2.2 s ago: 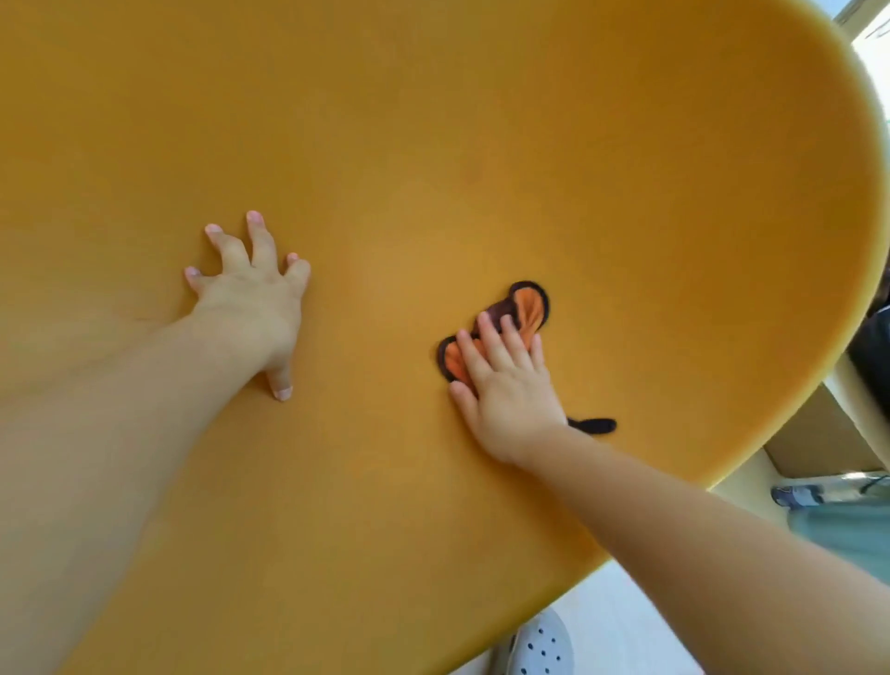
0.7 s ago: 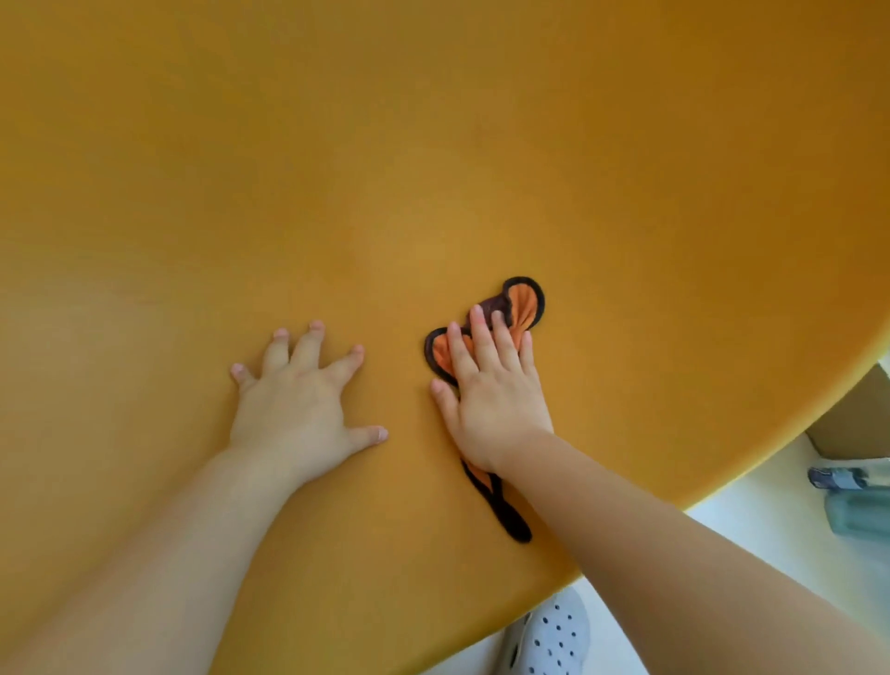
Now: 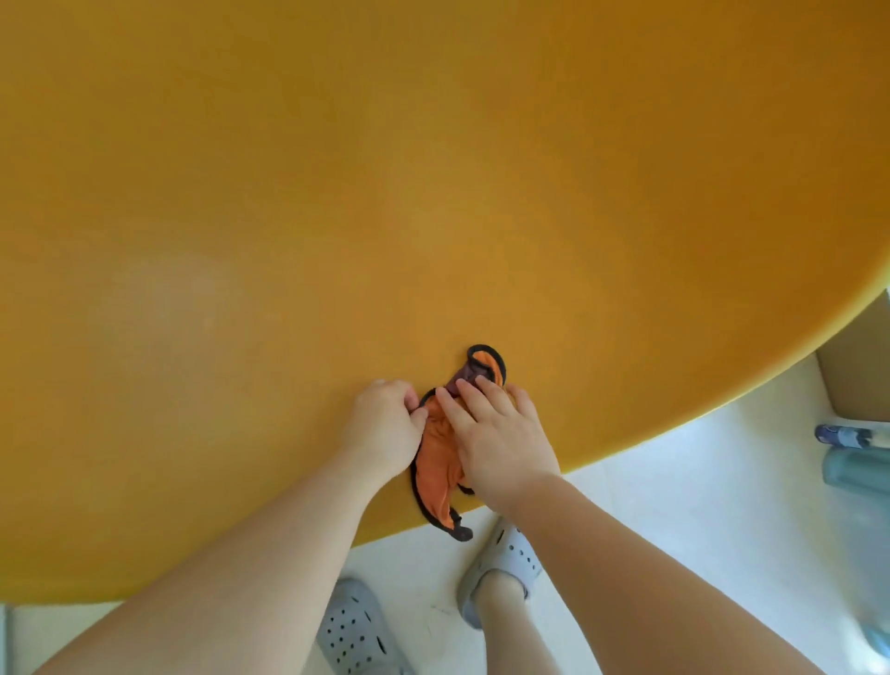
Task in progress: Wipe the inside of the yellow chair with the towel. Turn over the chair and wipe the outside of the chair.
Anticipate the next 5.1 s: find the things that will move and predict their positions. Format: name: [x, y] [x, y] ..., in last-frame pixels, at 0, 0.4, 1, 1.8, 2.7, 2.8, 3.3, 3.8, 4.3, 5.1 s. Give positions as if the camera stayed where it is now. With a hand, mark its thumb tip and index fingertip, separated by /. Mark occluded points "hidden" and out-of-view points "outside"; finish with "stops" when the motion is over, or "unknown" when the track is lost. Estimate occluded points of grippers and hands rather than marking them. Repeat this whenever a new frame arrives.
orange towel with black trim: [445, 438] [395, 434] outside outside outside outside outside outside outside [817, 473]
yellow plastic chair: [417, 223] [417, 223] [417, 223] [413, 205] [531, 316] [542, 346] [584, 411] [575, 402] [463, 359] [355, 270]
left hand: [422, 406]/[416, 413] [364, 406]/[356, 414] outside outside outside outside outside/[267, 498] outside/[249, 609] outside outside/[374, 649]
right hand: [459, 436]/[444, 391] [473, 439]/[448, 424] [23, 235]/[39, 301] outside outside/[60, 273] outside/[79, 337] outside outside outside [692, 590]/[673, 521]

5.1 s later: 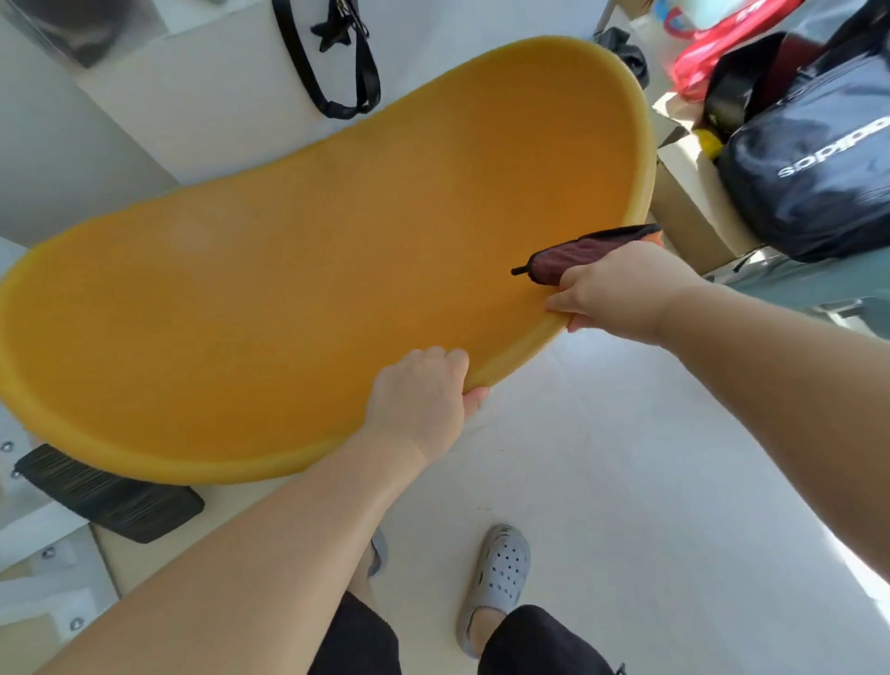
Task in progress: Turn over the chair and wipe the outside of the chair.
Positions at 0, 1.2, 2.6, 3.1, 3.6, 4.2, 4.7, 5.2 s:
orange towel with black trim: [584, 253] [691, 356] [595, 257] [618, 248] [644, 244] [631, 247] [653, 241] [652, 234]
yellow plastic chair: [341, 278] [297, 273] [297, 273] [603, 282] [593, 286] [611, 282] [618, 289] [616, 292]
left hand: [487, 376]/[448, 377] [699, 371]/[699, 350] [666, 215]/[656, 176] [656, 171]/[657, 142] [642, 168]/[649, 133] [660, 179]/[651, 137] [664, 171]/[652, 142] [687, 164]/[648, 142]
right hand: [560, 317]/[551, 302] [703, 341]/[689, 334] [616, 227]/[604, 217] [629, 222]/[617, 184] [663, 226]/[641, 171] [649, 232]/[620, 179] [668, 258]/[638, 186] [674, 234]/[644, 169]

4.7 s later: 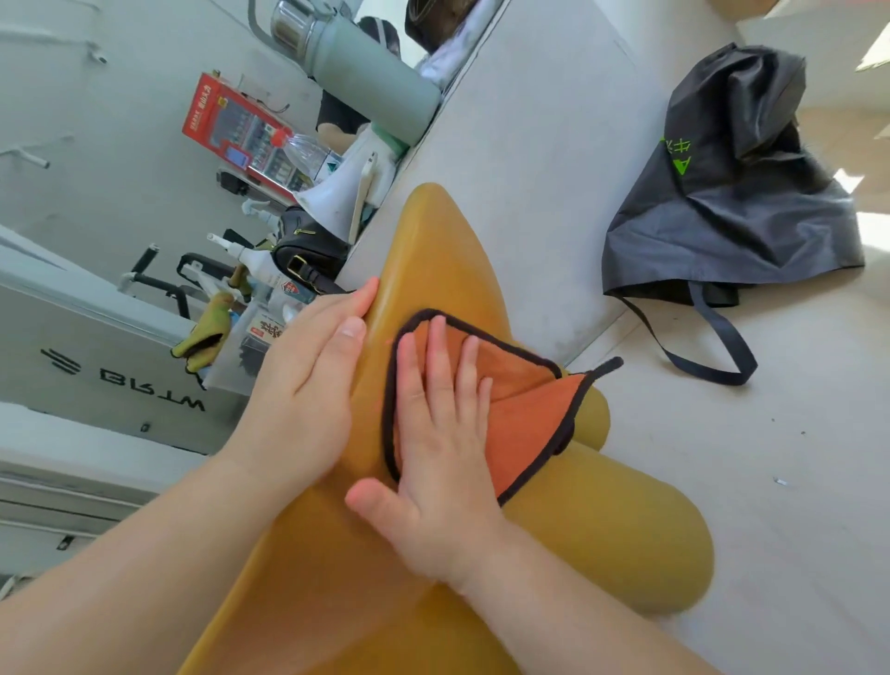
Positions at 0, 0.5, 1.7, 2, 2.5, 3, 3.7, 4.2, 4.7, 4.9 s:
orange towel with black trim: [503, 408] [496, 394] [508, 399] [496, 445] [504, 228] [530, 261] [543, 304] [542, 323] [515, 308] [496, 222]
yellow plastic chair: [369, 536] [375, 540] [376, 541] [361, 502] [433, 390] [446, 357] [450, 359] [442, 382] [413, 392] [437, 389]
left hand: [347, 317]/[376, 276] [311, 304]/[375, 278] [341, 328]/[372, 281] [387, 219]/[402, 206] [393, 219]/[408, 185] [396, 223]/[409, 187] [392, 228]/[404, 193] [392, 226]/[404, 194] [387, 217]/[416, 197] [381, 211]/[413, 196]
right hand: [348, 472]/[410, 333] [365, 417]/[432, 299] [377, 375]/[438, 277] [354, 474]/[416, 349] [446, 149]/[422, 170] [461, 172]/[453, 192] [494, 205]/[476, 241] [485, 240]/[485, 241] [413, 243]/[430, 207] [416, 144]/[416, 163]

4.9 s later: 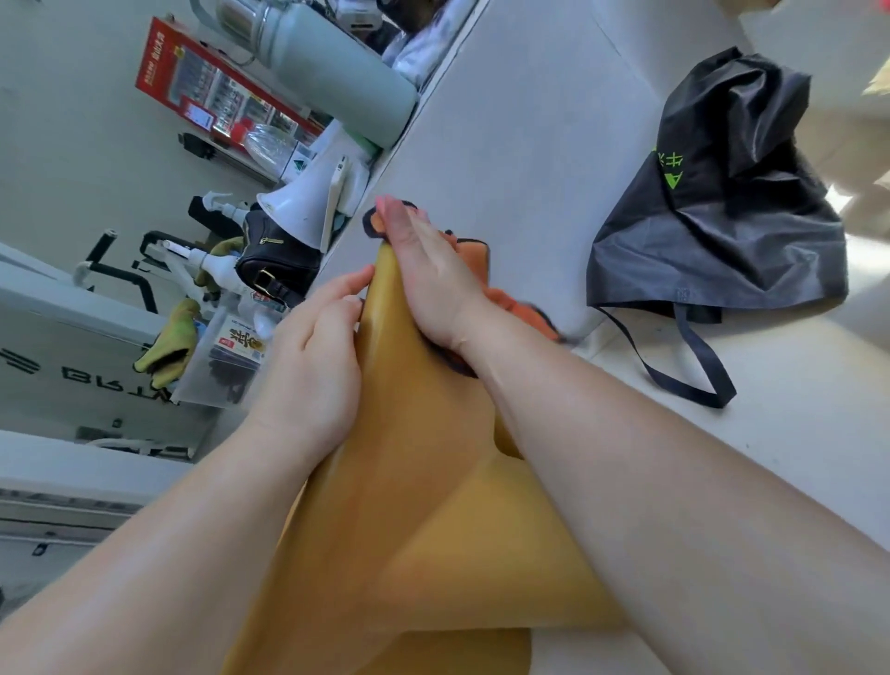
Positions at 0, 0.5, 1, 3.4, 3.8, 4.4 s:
orange towel with black trim: [476, 274] [476, 326] [466, 368] outside outside [490, 660]
yellow plastic chair: [410, 487] [418, 469] [389, 485] outside outside outside
left hand: [345, 292]/[383, 260] [342, 287]/[382, 253] [338, 280]/[395, 255] [210, 628]/[264, 561] outside/[248, 579] outside/[247, 592]
right hand: [385, 199]/[388, 201] [403, 185]/[403, 203] [382, 208]/[370, 218] [338, 669]/[398, 548] outside/[360, 542] [384, 652]/[440, 495]

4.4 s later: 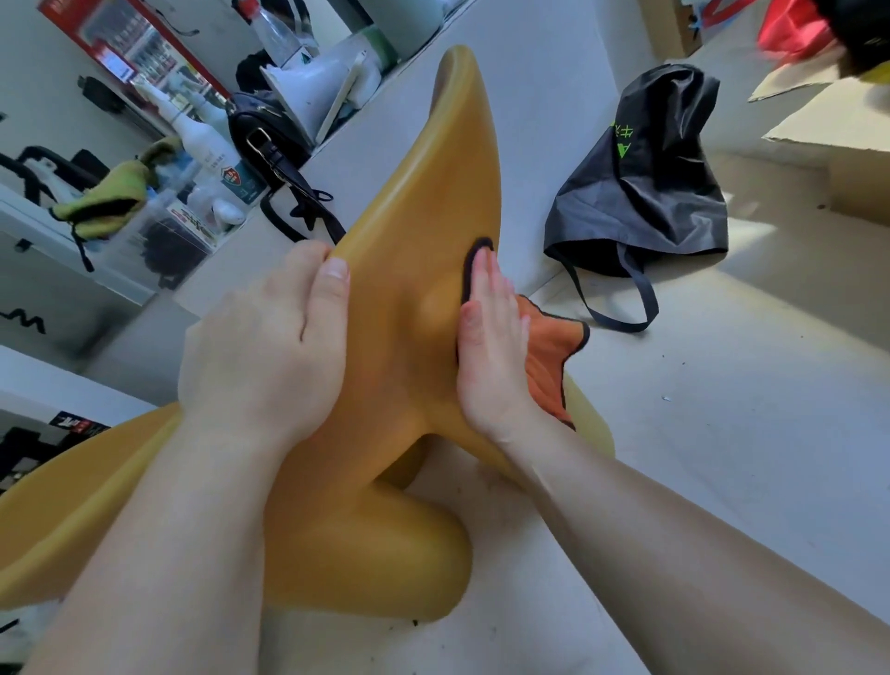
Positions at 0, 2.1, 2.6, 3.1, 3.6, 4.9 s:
orange towel with black trim: [540, 355] [504, 288] [495, 407] [515, 379] [515, 434] [456, 460]
yellow plastic chair: [362, 418] [327, 438] [353, 444] [380, 423] [380, 421] [299, 492]
left hand: [326, 256]/[338, 244] [278, 281]/[346, 230] [287, 312]/[312, 245] [354, 394]/[294, 288] [377, 407]/[296, 328] [210, 478]/[195, 368]
right hand: [475, 296]/[489, 250] [406, 196]/[449, 131] [405, 363]/[457, 305] [387, 374]/[437, 303] [424, 399]/[487, 355] [337, 427]/[408, 357]

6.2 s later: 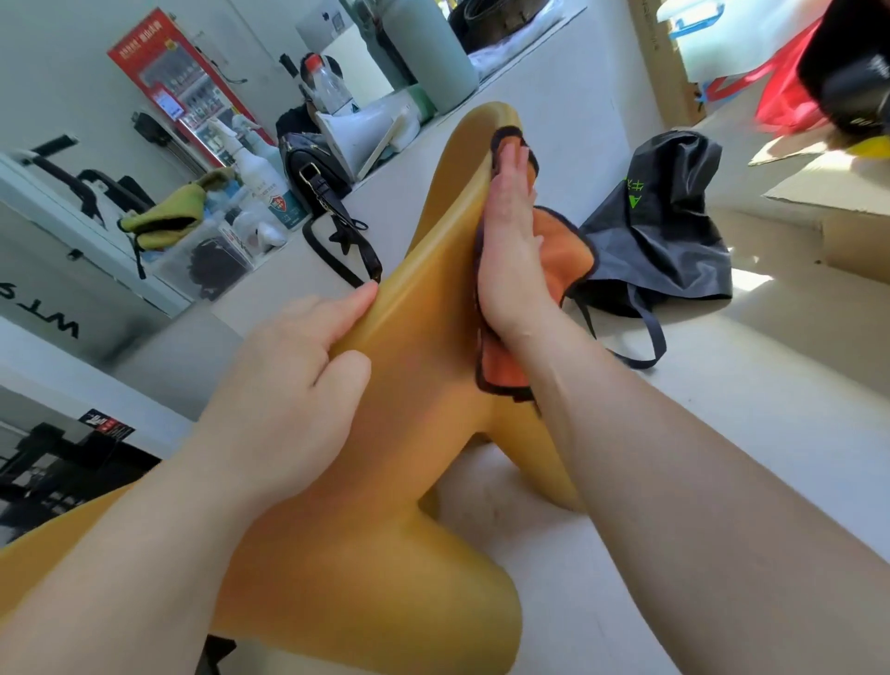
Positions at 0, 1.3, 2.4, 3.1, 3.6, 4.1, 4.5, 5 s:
orange towel with black trim: [545, 271] [563, 319] [562, 180] [582, 233] [514, 406] [526, 383] [455, 458] [475, 404]
yellow plastic chair: [389, 459] [460, 387] [501, 301] [478, 344] [390, 459] [339, 496] [316, 506] [333, 497]
left hand: [347, 350]/[382, 269] [442, 220]/[471, 184] [439, 223]/[473, 199] [439, 209]/[474, 187] [339, 326]/[357, 310] [257, 410]/[310, 397] [257, 410]/[297, 397] [258, 416]/[295, 395]
right hand: [503, 170]/[518, 143] [465, 298]/[492, 248] [539, 90]/[518, 111] [522, 138]/[525, 139] [441, 374]/[481, 324] [401, 336]/[460, 272] [339, 443]/[415, 356] [364, 357]/[433, 294]

